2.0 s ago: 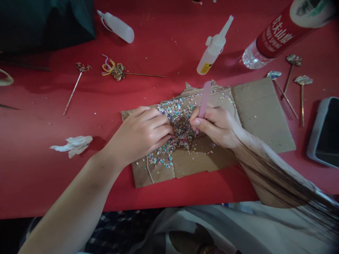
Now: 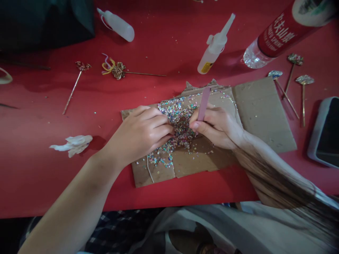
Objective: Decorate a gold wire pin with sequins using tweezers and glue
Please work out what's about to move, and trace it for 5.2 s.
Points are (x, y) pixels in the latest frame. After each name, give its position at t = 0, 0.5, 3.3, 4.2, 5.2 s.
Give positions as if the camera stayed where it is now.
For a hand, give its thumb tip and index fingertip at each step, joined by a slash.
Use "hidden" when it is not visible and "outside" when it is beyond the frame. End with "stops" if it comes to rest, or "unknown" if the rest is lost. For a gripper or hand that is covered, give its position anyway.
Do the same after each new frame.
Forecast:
pink tweezers: (202, 111) (204, 108) hidden hidden (249, 93)

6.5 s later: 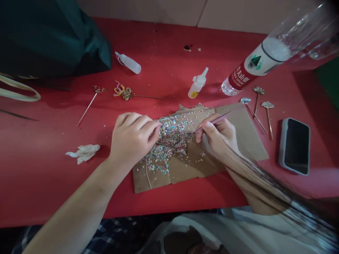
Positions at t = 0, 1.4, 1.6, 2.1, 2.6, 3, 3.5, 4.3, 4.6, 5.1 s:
pink tweezers: (211, 123) (280, 137) outside hidden hidden hidden hidden hidden hidden hidden
gold wire pin with pinkish sequined head: (174, 147) (214, 145) (259, 174) hidden hidden hidden hidden hidden hidden hidden
left hand: (157, 129)/(160, 127) (211, 145)/(207, 129) (255, 183)/(230, 152) unknown
right hand: (203, 123)/(202, 129) (273, 133)/(243, 137) unknown

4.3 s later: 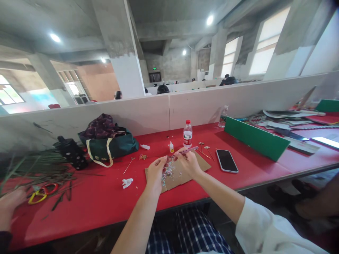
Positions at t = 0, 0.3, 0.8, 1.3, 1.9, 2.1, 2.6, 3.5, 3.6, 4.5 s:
pink tweezers: (185, 151) (186, 151) (185, 149) (185, 150) (184, 152) (184, 152) (180, 155) (179, 158) stops
gold wire pin with pinkish sequined head: (169, 159) (171, 159) (170, 158) (171, 159) (172, 162) (169, 162) (168, 172) stops
left hand: (168, 157)/(168, 158) (169, 156)/(170, 158) (169, 158)/(170, 159) (169, 158)/(170, 159) (170, 160)/(171, 160) (165, 160)/(169, 160) (165, 172)/(166, 171) stops
right hand: (176, 154)/(176, 157) (177, 152)/(178, 156) (177, 151)/(177, 156) (176, 151)/(177, 156) (177, 152)/(178, 157) (178, 152)/(179, 157) (175, 156)/(176, 161) (175, 162)/(177, 167) stops

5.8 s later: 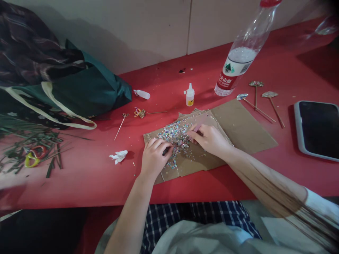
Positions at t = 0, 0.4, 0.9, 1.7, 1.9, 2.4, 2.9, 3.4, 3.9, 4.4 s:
pink tweezers: (196, 128) (196, 129) (204, 120) (201, 124) stops
right hand: (189, 132)/(192, 139) (188, 132)/(192, 139) (194, 125)/(195, 129) (192, 127)/(192, 131) (191, 127)/(191, 130) (192, 125)/(193, 130) (193, 126)/(194, 131) (192, 128)/(192, 132) stops

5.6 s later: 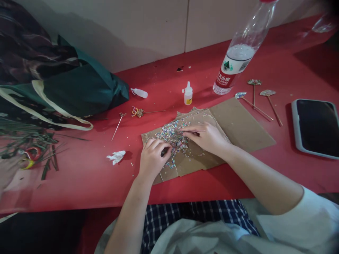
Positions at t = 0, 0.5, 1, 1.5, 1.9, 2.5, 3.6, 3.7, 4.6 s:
pink tweezers: (190, 129) (192, 128) (192, 127) (193, 128) (193, 129) (192, 128) (197, 134) stops
right hand: (184, 133)/(179, 132) (187, 131)/(184, 136) (187, 130)/(184, 133) (187, 132)/(183, 133) (187, 132)/(183, 133) (188, 130)/(185, 134) (189, 137)/(185, 139) stops

